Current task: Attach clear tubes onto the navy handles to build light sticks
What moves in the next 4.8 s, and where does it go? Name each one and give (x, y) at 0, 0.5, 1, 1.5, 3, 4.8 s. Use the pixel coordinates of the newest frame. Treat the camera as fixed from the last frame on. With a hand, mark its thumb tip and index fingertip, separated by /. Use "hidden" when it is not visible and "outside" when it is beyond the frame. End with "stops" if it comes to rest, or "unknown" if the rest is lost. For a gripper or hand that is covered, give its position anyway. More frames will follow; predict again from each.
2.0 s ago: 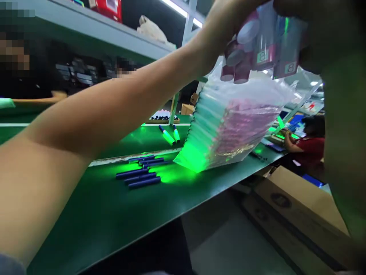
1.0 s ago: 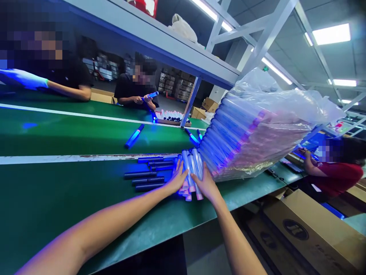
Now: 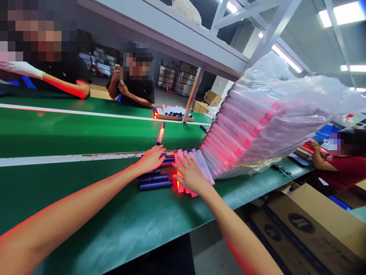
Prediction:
bundle of clear tubes: (193, 170) (201, 169) stops
clear tube with navy cap: hidden hidden (180, 167) (186, 176) (193, 140) (181, 148)
navy handle: hidden outside outside (14, 138) (160, 158) (164, 194)
left hand: (165, 155)/(167, 150) (134, 176)/(137, 175) (132, 176)/(132, 169) (45, 132)/(38, 131) (163, 178)/(165, 168) (173, 173)/(173, 181)
right hand: (175, 175)/(174, 164) (182, 167)/(184, 157) (176, 162)/(175, 161) (180, 178)/(179, 176) (186, 136)/(186, 140) (173, 138)/(175, 141)

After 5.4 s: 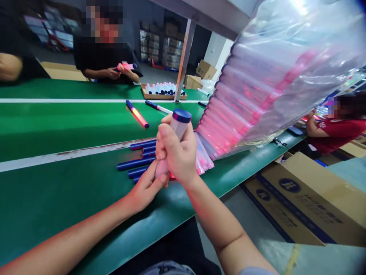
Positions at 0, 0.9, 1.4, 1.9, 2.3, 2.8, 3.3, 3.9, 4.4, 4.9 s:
clear tube with navy cap: (173, 139) (111, 121) (111, 121) (111, 121) (111, 121) (111, 121) (111, 121) hidden hidden hidden
navy handle: (121, 183) (64, 137) (64, 137) (64, 137) (64, 137) (64, 137) (64, 137) hidden hidden hidden
clear tube with navy cap: hidden hidden (204, 135) (180, 141) (174, 150) (182, 146) (178, 142) (177, 141) (177, 139) (182, 141)
navy handle: (144, 144) (148, 144) (135, 135) (178, 199) (155, 192) (152, 201) (153, 201) (150, 202) (144, 217) (143, 215)
left hand: (166, 180)/(166, 180) (142, 145)/(143, 145) (127, 140)/(129, 134) (155, 196)/(164, 186) (157, 188)/(165, 186) (156, 187)/(163, 178) (158, 188)/(164, 189) (157, 186)/(160, 193) (151, 185)/(160, 204) (149, 187)/(160, 207)
right hand: (161, 125)/(162, 121) (194, 149)/(200, 137) (197, 133)/(199, 129) (171, 136)/(171, 134) (159, 159)/(162, 144) (180, 134)/(177, 139) (168, 135)/(171, 143) (163, 139)/(168, 147) (164, 143)/(169, 144) (168, 143)/(172, 144)

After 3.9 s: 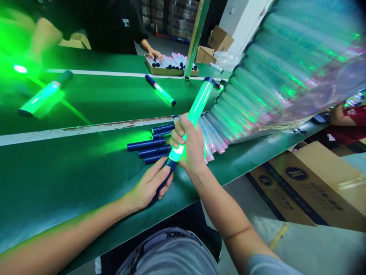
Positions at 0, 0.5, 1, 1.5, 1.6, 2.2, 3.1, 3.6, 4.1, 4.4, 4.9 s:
clear tube with navy cap: (192, 119) (197, 116) hidden hidden (228, 123) hidden hidden hidden hidden (128, 60) (119, 67)
navy handle: (161, 182) hidden hidden hidden hidden hidden hidden hidden (99, 113) (96, 107) (120, 84)
navy handle: hidden hidden hidden hidden hidden hidden (1, 117) (1, 117) (1, 117) (1, 117) (53, 119)
left hand: (170, 166)/(173, 173) (165, 166)/(177, 185) (164, 167)/(177, 188) (163, 169)/(177, 184) (166, 175)/(180, 183) (184, 176)/(187, 175) (171, 158)/(183, 164) unknown
right hand: (182, 113)/(185, 124) (185, 117)/(189, 120) (193, 115)/(194, 119) (226, 85)/(209, 90) (252, 58)/(228, 67) unknown

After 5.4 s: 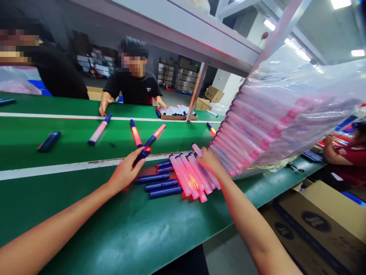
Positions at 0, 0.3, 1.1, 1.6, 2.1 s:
navy handle: (141, 157) (165, 190) (171, 196) (174, 205) (171, 200)
clear tube with navy cap: (205, 162) (210, 148) (200, 152) (201, 150) (198, 154)
left hand: (145, 160)/(145, 149) (170, 182)/(172, 182) (176, 192)/(176, 197) (176, 192)/(181, 198) (177, 193)/(177, 183)
right hand: (200, 158)/(201, 152) (208, 141)/(205, 139) (196, 142)/(198, 145) stops

